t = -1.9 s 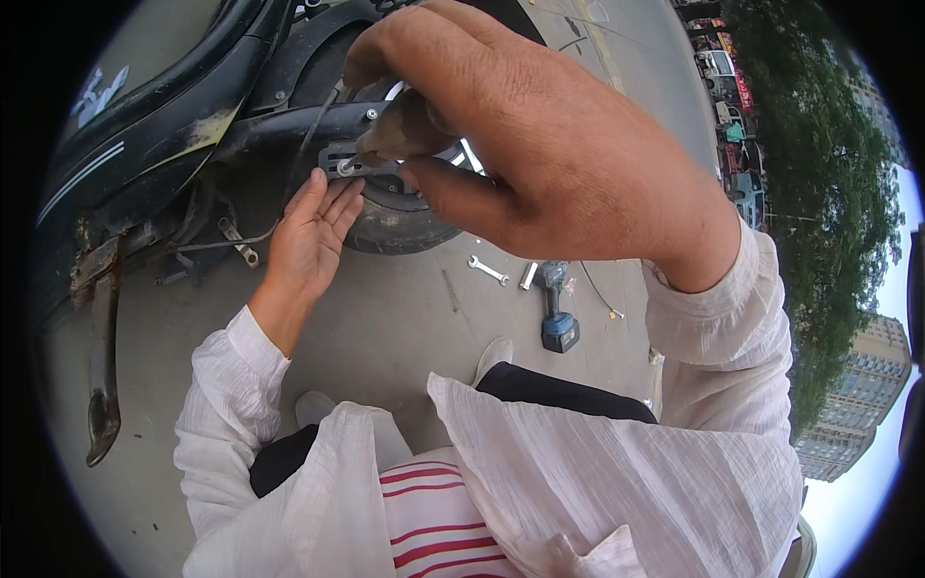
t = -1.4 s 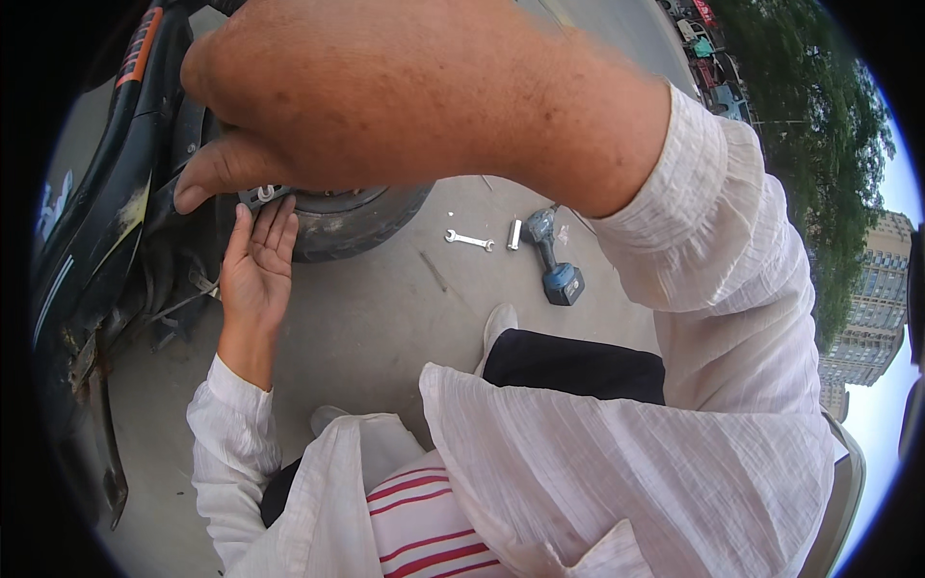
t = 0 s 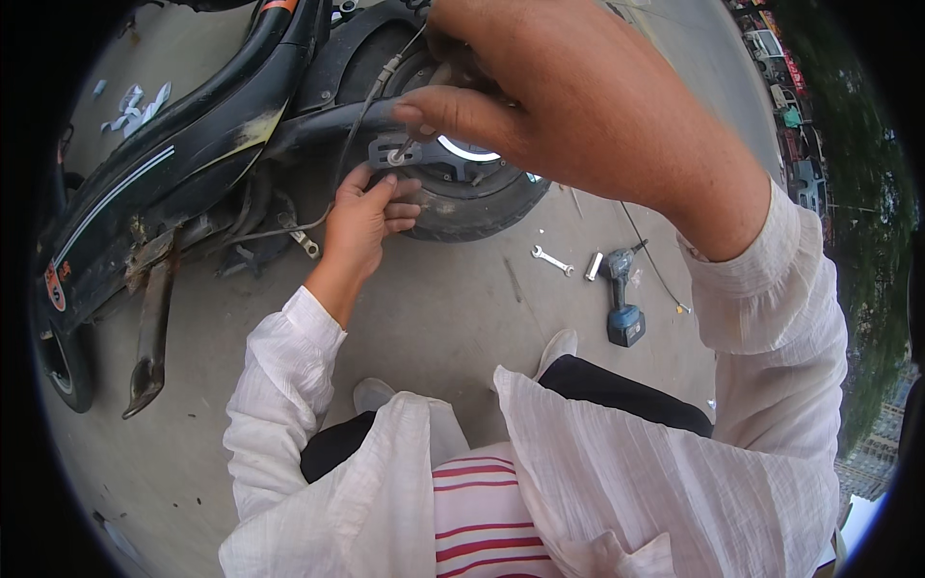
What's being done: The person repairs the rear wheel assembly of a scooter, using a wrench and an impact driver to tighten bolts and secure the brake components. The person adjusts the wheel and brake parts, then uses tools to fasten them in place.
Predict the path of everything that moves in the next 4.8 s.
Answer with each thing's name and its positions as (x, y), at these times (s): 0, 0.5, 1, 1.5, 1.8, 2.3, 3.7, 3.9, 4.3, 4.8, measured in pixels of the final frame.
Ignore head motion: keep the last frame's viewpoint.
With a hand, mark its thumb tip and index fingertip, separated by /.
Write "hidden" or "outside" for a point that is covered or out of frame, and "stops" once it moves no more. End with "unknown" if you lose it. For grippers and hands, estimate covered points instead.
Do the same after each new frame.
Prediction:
brown-handled screwdriver: (441, 94) (394, 93) (378, 103) (374, 112) (384, 113) (362, 115) hidden hidden (622, 229) (575, 216)
left hand: (391, 172)/(399, 164) (394, 164)/(399, 162) (400, 168)/(406, 168) (397, 173)/(410, 168) (397, 179)/(411, 170) (383, 170)/(399, 171) (367, 152)/(383, 153) (369, 145)/(374, 145) (347, 149)/(345, 150) (298, 164)/(305, 163)
right hand: (436, 97)/(499, 57) (477, 109)/(459, 39) (466, 112)/(486, 57) (468, 110)/(487, 50) (478, 117)/(495, 59) (466, 114)/(466, 53) (650, 133)/(648, 100) (700, 155)/(692, 142) (643, 222)/(631, 228) (574, 235)/(572, 234)

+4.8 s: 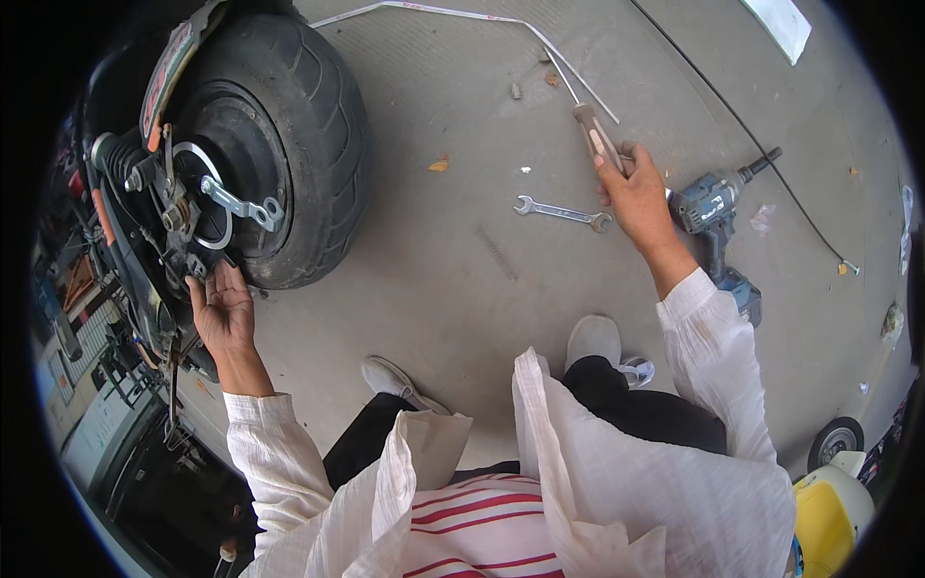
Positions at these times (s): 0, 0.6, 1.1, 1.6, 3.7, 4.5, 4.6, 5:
brown-handled screwdriver: (590, 127) (589, 136) (590, 140) (586, 147) (532, 305) stops
left hand: (192, 278)/(203, 263) (255, 271)/(237, 278) (311, 274)/(319, 277) (257, 253)/(241, 258) unknown
right hand: (600, 159)/(614, 151) (599, 178)/(612, 159) (604, 179)/(618, 162) (600, 187)/(615, 167) (571, 273)/(577, 256) (633, 248)/(643, 233) (682, 245)/(707, 230) (689, 235)/(734, 213)

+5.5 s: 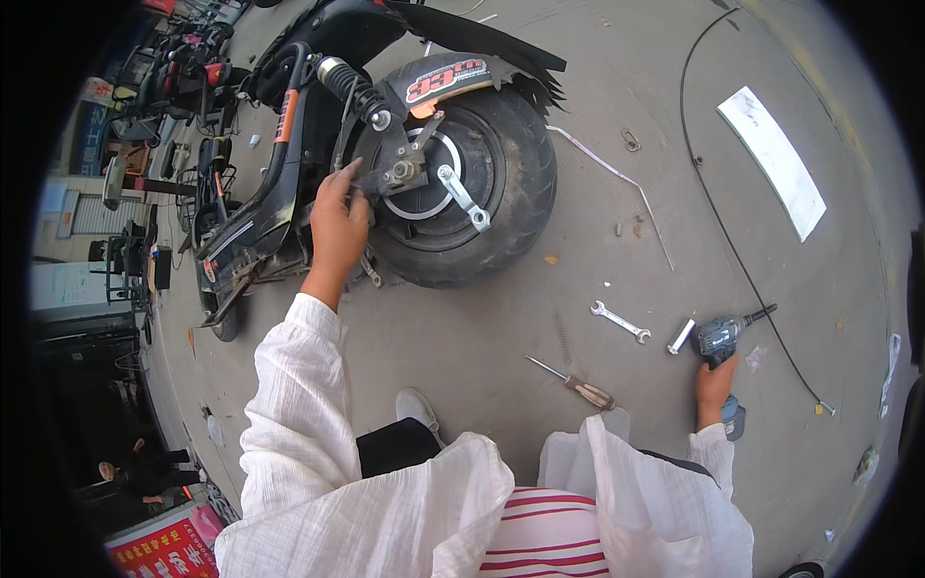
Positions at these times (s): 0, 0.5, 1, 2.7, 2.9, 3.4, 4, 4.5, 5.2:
blue cordless impact driver: (717, 354) (741, 374) (414, 198) (304, 162) (285, 157) (261, 169) (273, 208) (275, 231) (270, 237)
black driver bit extension: (760, 314) (707, 258) (428, 159) (410, 165) (399, 162) (386, 167) (386, 172) (369, 216) (369, 222)
left hand: (353, 195)/(355, 163) (369, 214)/(385, 191) (394, 247)/(388, 243) (366, 220)/(395, 210) (366, 221)/(393, 211) (367, 222)/(392, 211) (365, 221)/(394, 209) (366, 221)/(387, 211) (364, 221)/(384, 211)
right hand: (708, 362)/(735, 348) (725, 371)/(726, 374) (494, 260)/(480, 214) (376, 181)/(366, 149) (346, 178)/(349, 140) (330, 178)/(319, 150) (323, 197)/(323, 160) (335, 239)/(325, 218) (323, 221)/(324, 186)

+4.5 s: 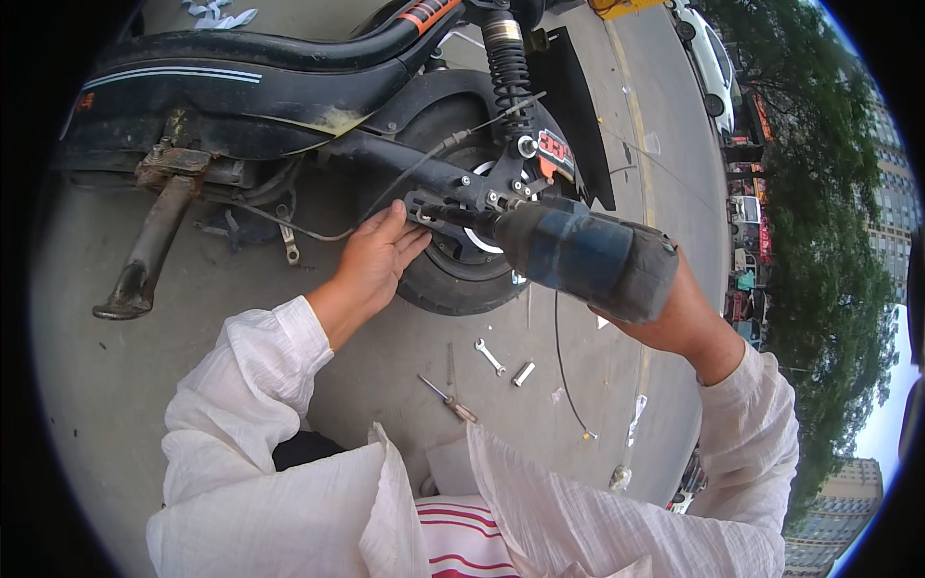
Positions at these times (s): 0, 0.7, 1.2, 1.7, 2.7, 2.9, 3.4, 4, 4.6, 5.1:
blue cordless impact driver: (593, 260) (569, 250) (569, 225) (660, 308) (528, 408) (507, 416) (509, 426) (525, 424) (548, 420) (507, 421)
black driver bit extension: (455, 217) (443, 219) (444, 214) (528, 248) (544, 374) (538, 380) (537, 381) (552, 385) (543, 384) (536, 382)
left hand: (398, 199)/(424, 204) (399, 199)/(424, 204) (406, 197)/(427, 202) (425, 203)/(437, 208) (204, 284)/(208, 284) (184, 258)/(188, 259) (183, 226)/(188, 222) (180, 217)/(190, 214) (394, 289)/(388, 273) (459, 379)/(456, 365)
right hand: (596, 295)/(597, 271) (594, 272)/(586, 229) (590, 258)/(586, 228) (645, 346)/(646, 312) (519, 426)/(529, 407) (513, 426)/(518, 414) (527, 410)/(527, 402) (524, 411)/(525, 404) (538, 298)/(540, 287) (493, 425)/(510, 413)

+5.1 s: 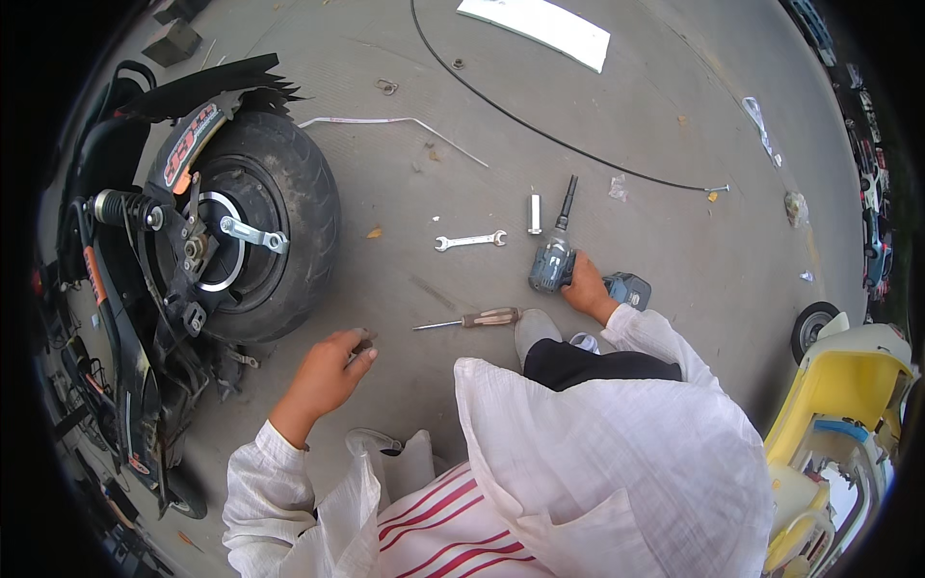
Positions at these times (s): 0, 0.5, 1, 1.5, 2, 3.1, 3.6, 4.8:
blue cordless impact driver: (567, 275) (550, 283) (611, 202) (607, 215) (538, 220) (210, 376) (129, 289) (136, 261)
black driver bit extension: (568, 201) (458, 277) (462, 282) (482, 262) stops
silver deep socket: (535, 214) (535, 214) (535, 214) (523, 207) (418, 253) (223, 344) (175, 262) (181, 261)
left hand: (369, 352)/(368, 334) (459, 280)/(442, 263) (474, 294)/(476, 282) (525, 230)/(524, 226) (449, 265)/(431, 267) (259, 370)/(230, 319) (233, 326)/(253, 320) (216, 316)/(244, 299)
right hand: (565, 284)/(575, 255) (550, 319)/(534, 297) (591, 223)/(587, 210) (589, 240)/(583, 224) (533, 267)/(518, 241) (308, 374)/(271, 319) (209, 272)/(188, 226) (175, 244)/(159, 236)

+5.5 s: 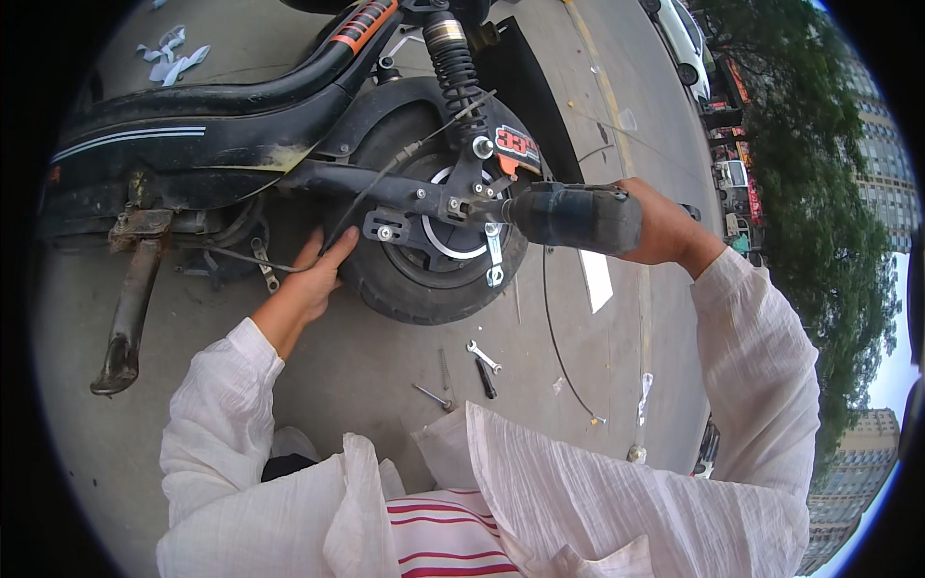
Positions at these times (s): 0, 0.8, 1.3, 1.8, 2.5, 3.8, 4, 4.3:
blue cordless impact driver: (581, 218) (638, 216) (581, 379) (511, 411) (610, 366) hidden hidden hidden
silver deep socket: (486, 211) (526, 215) (563, 340) (542, 395) (629, 353) hidden hidden hidden
left hand: (355, 228)/(336, 225) (354, 214)/(335, 213) (385, 342)/(378, 350) (333, 206)/(340, 215) (347, 234)/(357, 240) unknown
right hand: (595, 245)/(593, 227) (642, 260)/(632, 226) (572, 392)/(577, 379) (502, 429)/(519, 420) (585, 391)/(589, 369) (565, 406)/(571, 398) (137, 99)/(197, 87) unknown

